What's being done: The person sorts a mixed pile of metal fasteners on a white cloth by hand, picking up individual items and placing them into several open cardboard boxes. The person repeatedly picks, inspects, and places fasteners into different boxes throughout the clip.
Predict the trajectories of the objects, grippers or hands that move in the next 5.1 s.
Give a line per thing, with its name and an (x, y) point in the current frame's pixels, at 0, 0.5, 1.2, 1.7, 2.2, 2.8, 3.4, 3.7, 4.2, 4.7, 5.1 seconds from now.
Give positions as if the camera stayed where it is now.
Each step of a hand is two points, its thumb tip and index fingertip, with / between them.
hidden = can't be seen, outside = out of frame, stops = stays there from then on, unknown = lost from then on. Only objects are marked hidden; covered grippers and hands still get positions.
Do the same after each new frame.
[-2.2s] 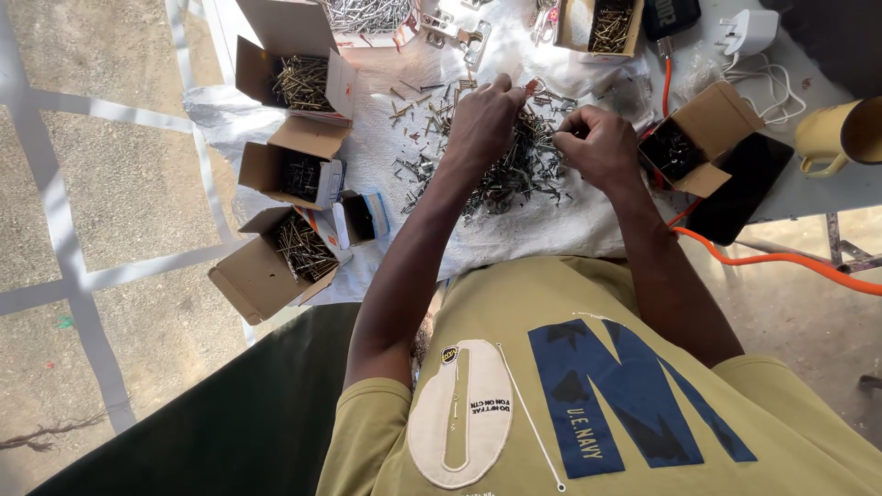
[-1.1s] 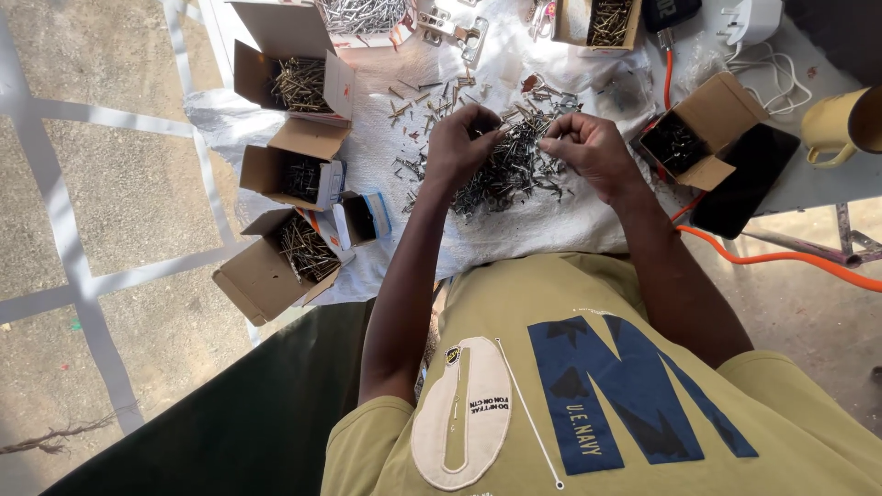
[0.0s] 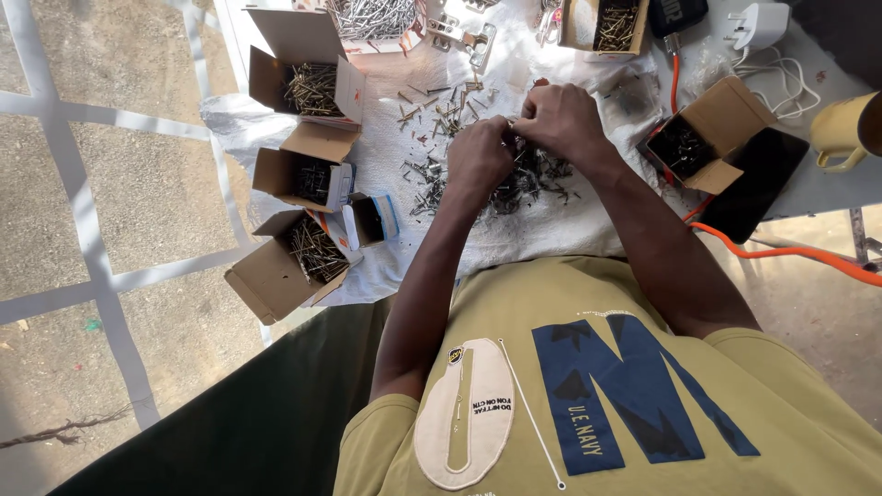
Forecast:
bunch of brass screws: hidden (587, 130) hidden hidden (586, 147) hidden hidden hidden hidden (600, 150) (587, 138)
small bunch of brass screws: hidden hidden hidden hidden (480, 136) hidden hidden hidden hidden hidden (468, 159)
left hand: (508, 142)/(507, 140) (490, 147)/(490, 141) (510, 131)/(507, 127) (500, 124)/(499, 123) (492, 114)/(497, 124) (522, 104)/(522, 113) (551, 113)/(553, 105) (544, 109)/(536, 117) (542, 107)/(532, 113) (541, 100)/(536, 102) (468, 149)/(472, 151)
right hand: (520, 119)/(525, 123) (594, 107)/(579, 117) (542, 147)/(549, 142) (564, 135)/(570, 131) (590, 136)/(583, 135) (540, 162)/(548, 155) (569, 150)/(572, 150) (555, 164)/(556, 159) (544, 163)/(547, 155) (589, 130)/(588, 137) (551, 107)/(557, 103)

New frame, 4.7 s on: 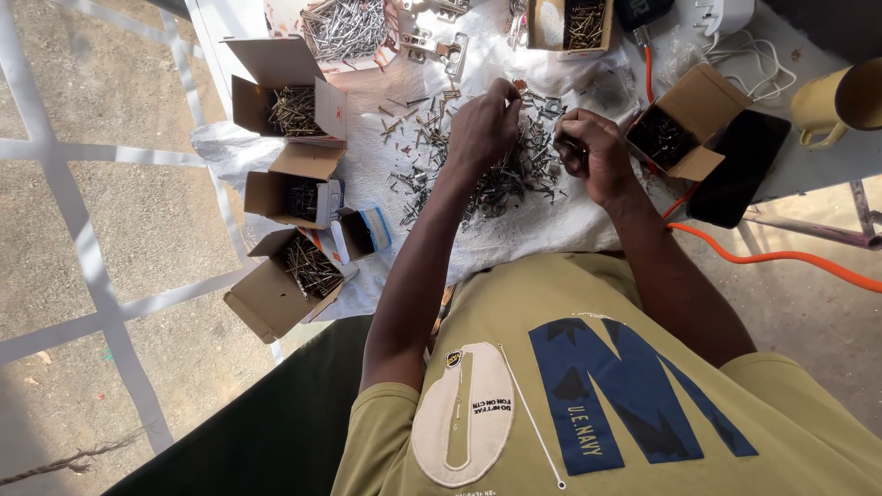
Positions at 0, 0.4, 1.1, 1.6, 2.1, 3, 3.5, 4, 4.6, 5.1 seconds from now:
bunch of brass screws: (576, 146) (562, 135) (536, 117) (548, 140) (526, 163) (535, 190) hidden hidden hidden (493, 130)
small bunch of brass screws: hidden (445, 165) hidden hidden hidden (392, 165) (416, 232) (413, 244) (416, 244) (419, 231)
left hand: (517, 101)/(513, 103) (444, 156)/(449, 157) (404, 141)/(393, 131) (397, 133)/(394, 133) (403, 126)/(394, 125) (383, 146)/(394, 151) (410, 224)/(423, 222) (408, 221)/(416, 238) (410, 217)/(415, 236) (407, 203)/(421, 225)
right hand: (563, 127)/(563, 134) (527, 107)/(532, 102) (537, 116)/(536, 116) (550, 127)/(536, 135) (516, 129)/(511, 143) (525, 157)/(516, 170) (455, 110)/(456, 122) (449, 110)/(453, 97) (457, 119)/(454, 109) (491, 121)/(488, 130)

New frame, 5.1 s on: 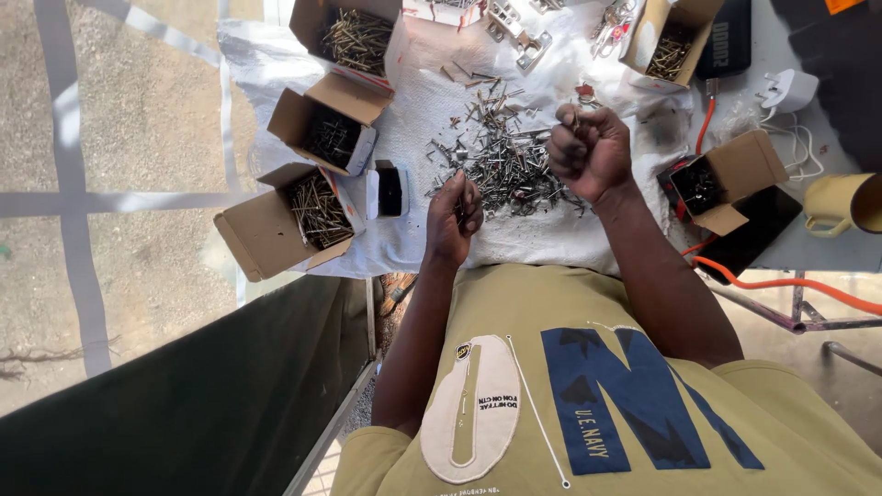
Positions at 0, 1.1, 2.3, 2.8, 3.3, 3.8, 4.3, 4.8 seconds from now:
bunch of brass screws: (576, 124) hidden hidden hidden hidden hidden (642, 243) (653, 207)
small bunch of brass screws: (464, 204) hidden hidden hidden hidden hidden (507, 185) hidden
left hand: (462, 171)/(469, 198) (497, 81)/(490, 82) (481, 124)/(479, 139) (488, 115)/(480, 118) (486, 126)/(480, 121) (480, 133)/(486, 134) (502, 157)/(517, 167) (644, 216)/(635, 220)
right hand: (578, 115)/(571, 123) (667, 297)/(667, 309) (729, 238)/(767, 250) (733, 240)/(767, 254) (743, 275)/(747, 294) (708, 277)/(714, 311) (643, 214)/(628, 226) (561, 202)/(543, 210)

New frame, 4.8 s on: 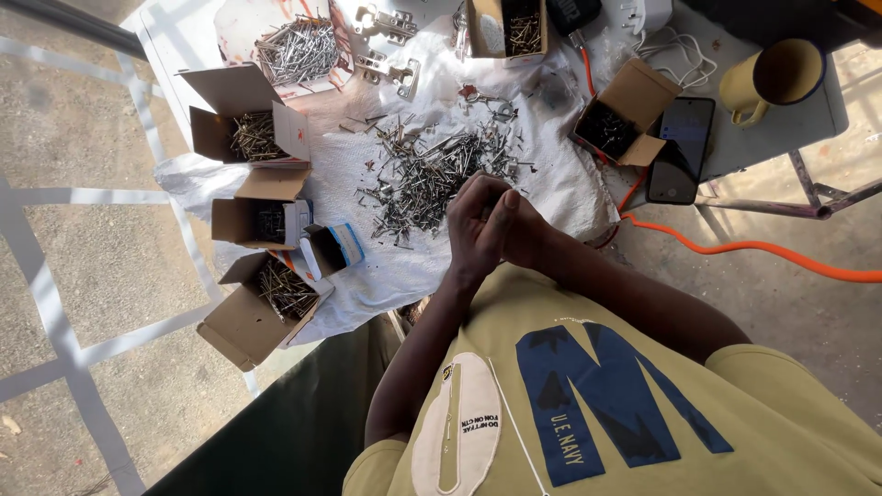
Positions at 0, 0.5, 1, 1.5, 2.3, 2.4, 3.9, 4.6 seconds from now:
bunch of brass screws: (547, 170) (535, 132) (523, 88) (503, 25) hidden hidden hidden hidden
long brass screw: hidden hidden hidden hidden hidden hidden (383, 216) (405, 228)
left hand: (512, 190)/(514, 194) (502, 211)/(514, 183) (397, 227)/(420, 221) (380, 239)/(402, 235) (391, 236)/(401, 240) (385, 238)/(393, 241) (388, 220)/(384, 207) (395, 221)/(388, 213)
right hand: (478, 197)/(464, 210) (474, 177)/(453, 192) (535, 51)/(504, 63) (491, 18)/(494, 22) (394, 158)/(397, 148) (401, 158)/(404, 152) (441, 153)/(433, 143) (421, 174)/(416, 167)

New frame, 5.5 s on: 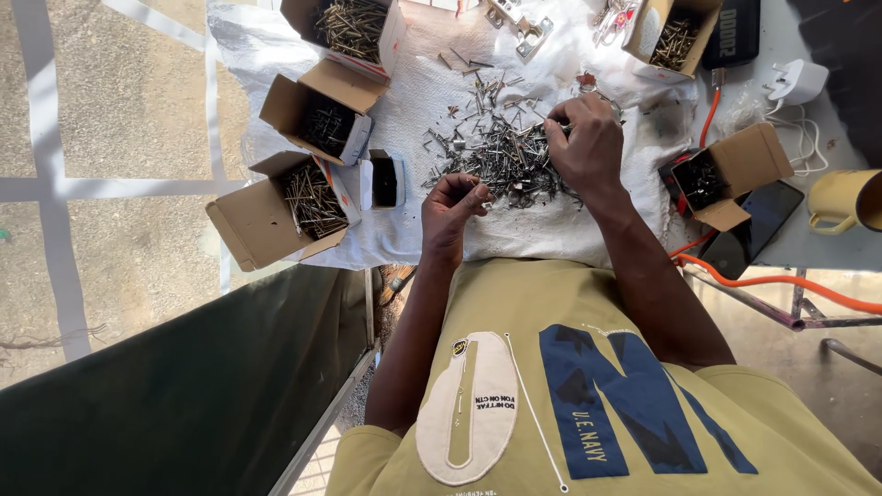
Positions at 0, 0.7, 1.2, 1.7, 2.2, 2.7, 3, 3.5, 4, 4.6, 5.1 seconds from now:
long brass screw: (482, 204) (475, 194) (479, 192) (474, 181) (430, 220) (311, 202) hidden hidden hidden hidden hidden
left hand: (485, 187)/(475, 181) (475, 180)/(471, 177) (480, 183)/(475, 180) (482, 184)/(480, 178) (435, 218)/(425, 207) (314, 205)/(300, 202) (357, 169)/(348, 172) (454, 58)/(441, 65) (474, 78)/(470, 68) (470, 87)/(465, 83) (470, 80)/(461, 81)
right hand: (548, 122)/(553, 121) (520, 156)/(526, 148) (525, 167)/(531, 158) (520, 163)/(518, 158) (502, 190)/(504, 184) (557, 151)/(559, 154) (546, 163)/(548, 157) (536, 169)/(542, 158) (535, 167)/(543, 158) (539, 158)/(545, 150) (534, 135)/(536, 131)

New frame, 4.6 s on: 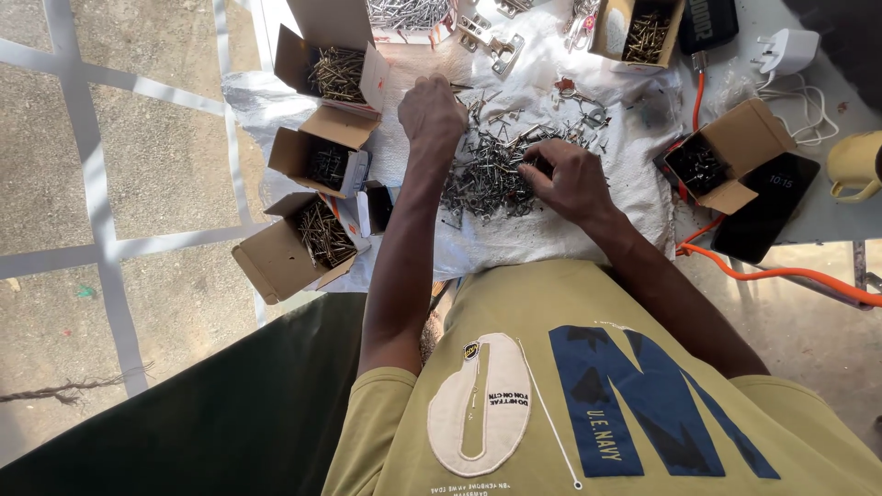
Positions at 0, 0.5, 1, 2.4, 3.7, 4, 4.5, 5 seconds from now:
few dark screws: hidden hidden (554, 133) (515, 122) (531, 128) (611, 151) hidden hidden
few brass screws: hidden hidden (441, 89) (458, 114) hidden hidden (450, 158) (449, 182)
left hand: (455, 110)/(448, 107) (452, 104)/(442, 106) (431, 98)/(434, 89) (455, 111)/(441, 134) (462, 119)/(457, 130) (467, 128)/(461, 130) (449, 140)/(449, 140) (442, 173)/(446, 169)
right hand: (523, 167)/(528, 159) (517, 145)/(519, 142) (555, 134)/(551, 128) (518, 114)/(517, 111) (519, 113)/(517, 115) (618, 128)/(604, 137) (511, 177)/(513, 169) (502, 165)/(504, 162)

